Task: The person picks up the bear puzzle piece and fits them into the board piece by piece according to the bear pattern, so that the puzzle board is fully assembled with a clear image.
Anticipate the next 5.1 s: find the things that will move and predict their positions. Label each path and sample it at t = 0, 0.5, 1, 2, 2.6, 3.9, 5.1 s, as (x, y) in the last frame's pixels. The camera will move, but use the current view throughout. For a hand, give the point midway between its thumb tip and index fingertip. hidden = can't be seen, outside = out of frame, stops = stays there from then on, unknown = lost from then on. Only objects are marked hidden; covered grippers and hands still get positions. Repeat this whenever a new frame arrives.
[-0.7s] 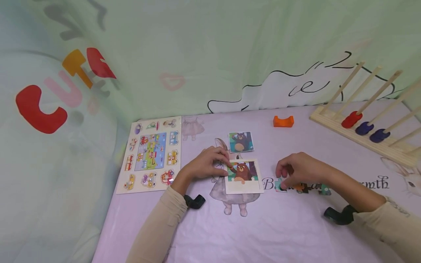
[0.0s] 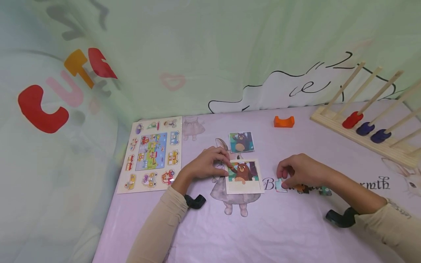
teal corner jigsaw piece: (281, 186) (278, 182) (266, 179) (239, 178) (234, 182) (233, 184) (234, 186)
right hand: (289, 183) (288, 179) (277, 175) (251, 175) (246, 177) (243, 180) (249, 180)

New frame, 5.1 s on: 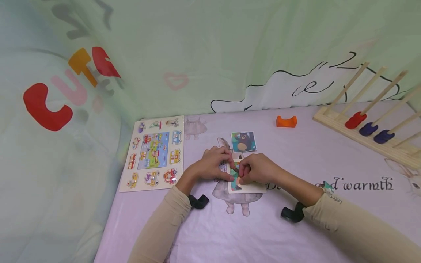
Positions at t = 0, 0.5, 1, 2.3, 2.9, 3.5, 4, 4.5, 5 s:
right hand: (251, 179) (251, 179) (250, 179) (251, 179) (263, 172) (293, 177) (305, 183) (308, 186) (308, 187)

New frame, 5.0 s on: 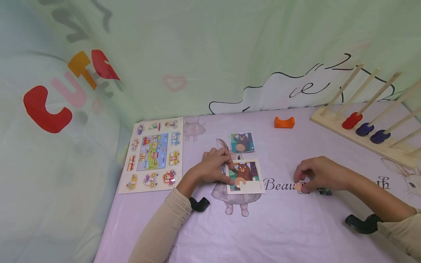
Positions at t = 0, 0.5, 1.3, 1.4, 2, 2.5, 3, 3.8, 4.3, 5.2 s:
brown bear belly jigsaw piece: (301, 188) (300, 187) (283, 180) (279, 180) (261, 180) (250, 183) (243, 184) stops
right hand: (306, 187) (305, 186) (289, 178) (286, 177) (272, 178) (263, 180) (257, 181) (257, 183) (259, 180) (261, 181)

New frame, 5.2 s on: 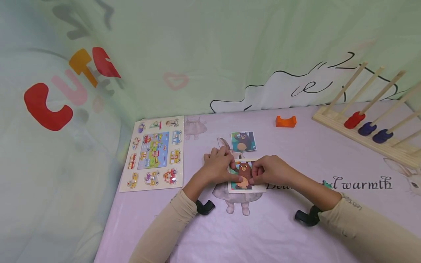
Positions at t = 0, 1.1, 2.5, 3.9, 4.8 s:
right hand: (262, 180) (264, 175) (262, 177) (279, 174) (316, 181)

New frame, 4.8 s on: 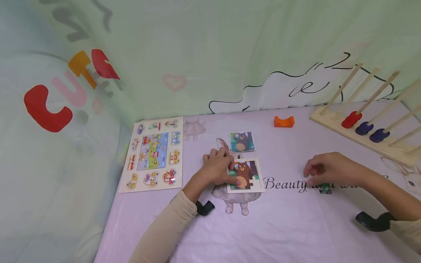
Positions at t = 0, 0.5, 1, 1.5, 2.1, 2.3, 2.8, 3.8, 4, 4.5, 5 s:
teal and purple corner jigsaw piece: (325, 188) (325, 188) (325, 188) (325, 188) (320, 186) (313, 185) (290, 181) (262, 180) (259, 180) (256, 182) (255, 183)
right hand: (314, 180) (329, 183) (330, 184) (331, 185) (327, 181) (320, 178) (299, 176) (271, 176) (268, 175) (266, 178) (265, 179)

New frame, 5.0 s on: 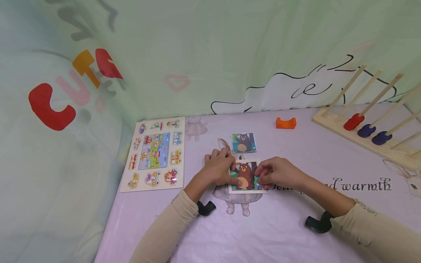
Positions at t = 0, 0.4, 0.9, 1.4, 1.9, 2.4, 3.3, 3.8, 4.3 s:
left hand: (246, 178) (246, 178) (256, 176) (260, 178) stops

